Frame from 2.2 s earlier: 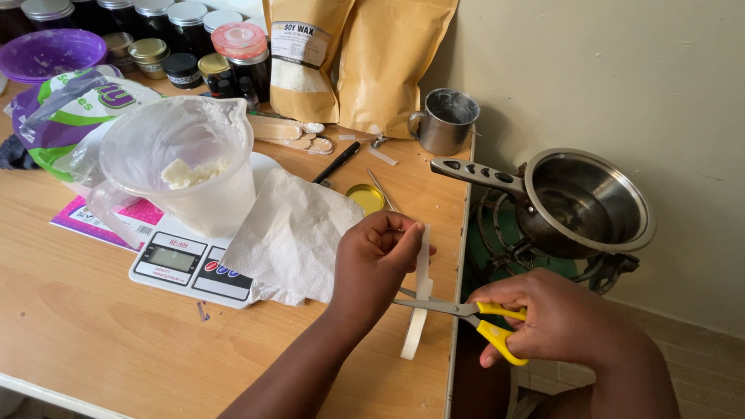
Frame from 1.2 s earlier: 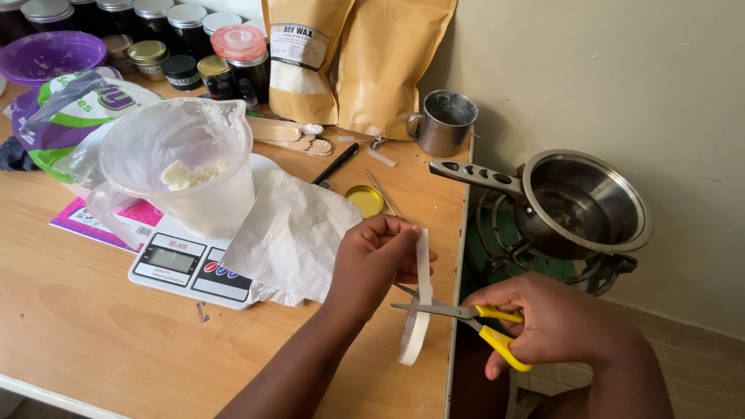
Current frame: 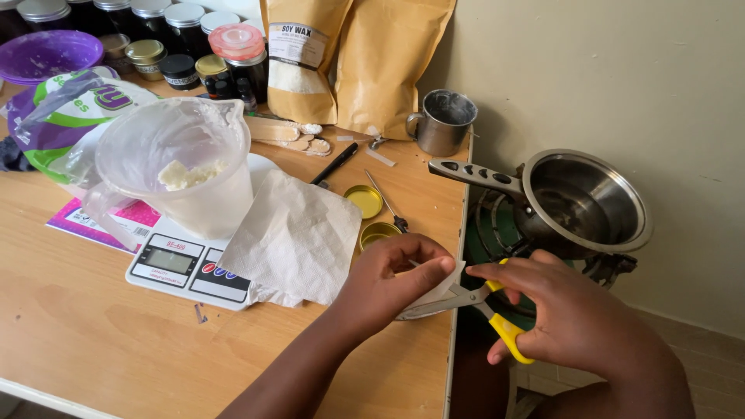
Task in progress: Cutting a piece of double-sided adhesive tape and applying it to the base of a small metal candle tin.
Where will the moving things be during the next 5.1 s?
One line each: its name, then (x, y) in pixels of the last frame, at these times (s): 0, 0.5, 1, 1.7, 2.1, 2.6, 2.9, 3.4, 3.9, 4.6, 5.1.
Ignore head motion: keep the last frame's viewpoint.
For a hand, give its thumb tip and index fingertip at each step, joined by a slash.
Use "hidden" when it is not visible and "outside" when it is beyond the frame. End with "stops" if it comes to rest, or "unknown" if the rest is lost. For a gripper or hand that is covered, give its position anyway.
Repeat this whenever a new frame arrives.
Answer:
yellow-handled scissors: (480, 299) (501, 302) (501, 315) (478, 308) (474, 301) (470, 301) (471, 300) (467, 301) (463, 302) (458, 298) (473, 264)
roll of white double-sided tape: (419, 310) (429, 302) (427, 301) (407, 322) (419, 316) (408, 326) (413, 324) (413, 322) (407, 319) (401, 301) (401, 301)
short strip of white tape: (448, 279) (443, 268) (455, 272) (433, 257) (435, 259) (441, 266) (441, 266) (440, 262) (435, 258) (398, 233) (369, 212)
left hand: (452, 258)/(450, 273) (445, 247)/(442, 269) (456, 267)/(458, 268) (435, 242)/(442, 258) (435, 242)/(442, 250) (443, 250)/(448, 256) (442, 248)/(448, 257) (442, 247)/(447, 254) (436, 242)/(442, 252) (390, 207)/(401, 217) (348, 189)/(369, 201)
right hand: (486, 368)/(465, 276) (515, 372)/(488, 280) (507, 389)/(492, 296) (493, 372)/(465, 294) (490, 362)/(466, 290) (482, 361)/(460, 296) (511, 343)/(460, 296) (522, 335)/(455, 298) (509, 336)/(461, 302) (504, 328)/(461, 305) (462, 316)/(474, 275)

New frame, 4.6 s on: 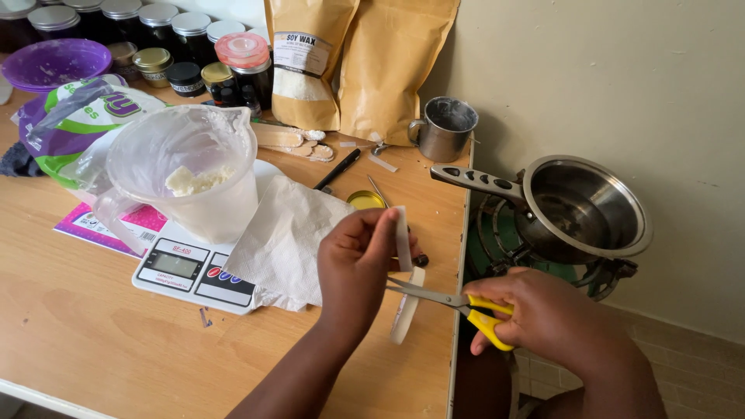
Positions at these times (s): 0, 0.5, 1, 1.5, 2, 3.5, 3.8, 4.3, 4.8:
yellow-handled scissors: (461, 303) (475, 269) (456, 258) (443, 238) (426, 233) stops
roll of white double-sided tape: (406, 307) (406, 307) (406, 307) (406, 307) (390, 314) (380, 170) stops
short strip of white tape: (403, 239) (373, 218) (372, 215) (367, 205) (340, 195) (394, 231) (405, 242) (424, 247) (462, 243)
left hand: (395, 213)/(405, 222) (353, 195)/(373, 206) (349, 195)/(374, 206) (348, 185)/(366, 195) (322, 186)/(338, 191) (388, 229)/(380, 219) (393, 240)/(388, 227) (397, 253)/(397, 250) (390, 276)/(383, 271)
right hand: (507, 332)/(465, 310) (466, 321)/(476, 280) (453, 282)/(457, 274) (448, 262)/(451, 245) (405, 284)/(386, 270) (399, 249)/(400, 217) (398, 250)/(398, 227) (446, 249)/(439, 241) (460, 242)/(461, 242)

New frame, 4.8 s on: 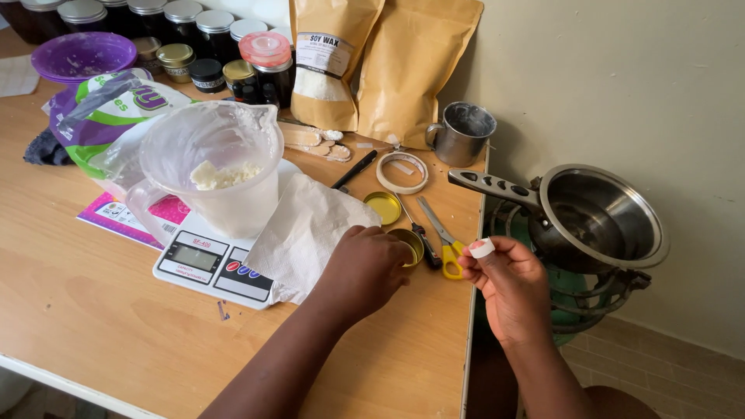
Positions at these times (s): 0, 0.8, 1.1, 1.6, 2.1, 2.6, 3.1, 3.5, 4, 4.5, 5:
short strip of white tape: (481, 248) (463, 258) (446, 260) (450, 254) (438, 256) (433, 259) (432, 256) (424, 261) (444, 254) (454, 253) (457, 254)
small gold candle tin: (406, 248) (423, 265) (423, 265) (423, 265) (423, 265) (423, 265) (423, 265) (423, 265) (434, 250) (445, 237) (450, 237)
left hand: (407, 278)/(400, 272) (432, 248)/(417, 258) (454, 264)/(425, 283) (429, 270)/(429, 274) (414, 269)/(417, 261) (410, 270)/(400, 277) (409, 263)/(399, 271) (395, 277)/(382, 279) (417, 259)/(412, 266) (421, 255)/(417, 262) (421, 253)/(416, 265)
right hand: (479, 246)/(479, 247) (458, 254)/(463, 253) (445, 263)/(448, 258) (461, 251)/(457, 251) (463, 247)/(463, 244) (459, 252)/(454, 246) (458, 249)/(454, 246) (453, 255)/(448, 253) (476, 249)/(468, 248) (488, 252)/(481, 248) (495, 255)/(487, 247)

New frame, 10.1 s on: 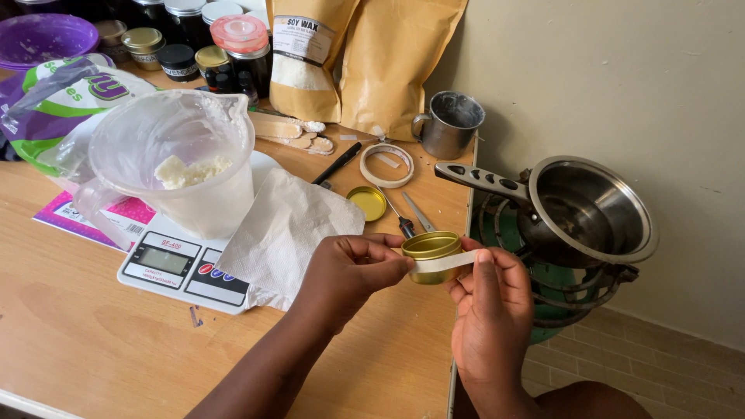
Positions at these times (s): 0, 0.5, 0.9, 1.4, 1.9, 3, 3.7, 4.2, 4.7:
short strip of white tape: (445, 263) (446, 261) (443, 259) (443, 261) (435, 259) (402, 295) (419, 278) (420, 262) (411, 280)
small gold candle tin: (432, 256) (432, 254) (430, 254) (420, 263) (406, 253) (399, 253) (413, 283) (399, 269) (402, 266)
left hand: (411, 265)/(405, 268) (411, 266)/(405, 270) (407, 266)/(403, 271) (410, 264)/(409, 263) (414, 270)/(408, 268) (383, 308)/(386, 305) (397, 280)/(386, 279) (393, 262)/(382, 268) (383, 271)/(373, 273)
right hand: (486, 258)/(478, 252) (489, 257)/(479, 250) (487, 257)/(478, 251) (489, 260)/(479, 257) (462, 254)/(455, 252) (415, 292)/(414, 297) (451, 270)/(440, 275) (455, 257)/(447, 260) (434, 276)/(427, 277)

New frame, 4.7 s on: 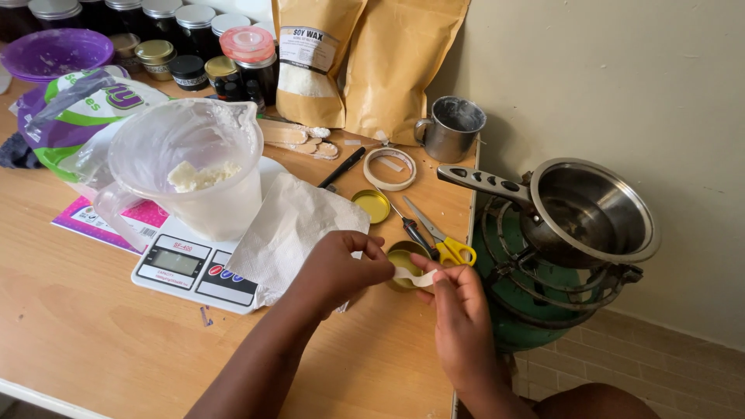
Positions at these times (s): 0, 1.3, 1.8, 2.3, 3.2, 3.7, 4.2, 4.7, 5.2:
short strip of white tape: (416, 279) (428, 231) (426, 261) (425, 261) (427, 264) (440, 262) (443, 259) stops
small gold candle tin: (406, 265) (410, 266) (410, 266) (410, 266) (418, 266) (425, 251) (427, 239) (431, 243) (432, 246)
left hand: (388, 271)/(378, 272) (395, 243)/(389, 243) (394, 252)/(390, 254) (391, 262)/(390, 268) (398, 260)/(387, 274) (405, 262)/(403, 271) (406, 254)/(402, 261) (410, 259)/(406, 266) (410, 261)/(403, 271)
right hand: (438, 276)/(431, 277) (459, 230)/(457, 227) (460, 266)/(457, 267) (459, 261)/(458, 264) (460, 263)/(458, 267) (478, 264)/(475, 264) (482, 267)/(478, 265) (488, 269)/(485, 267) (488, 269)/(484, 267)

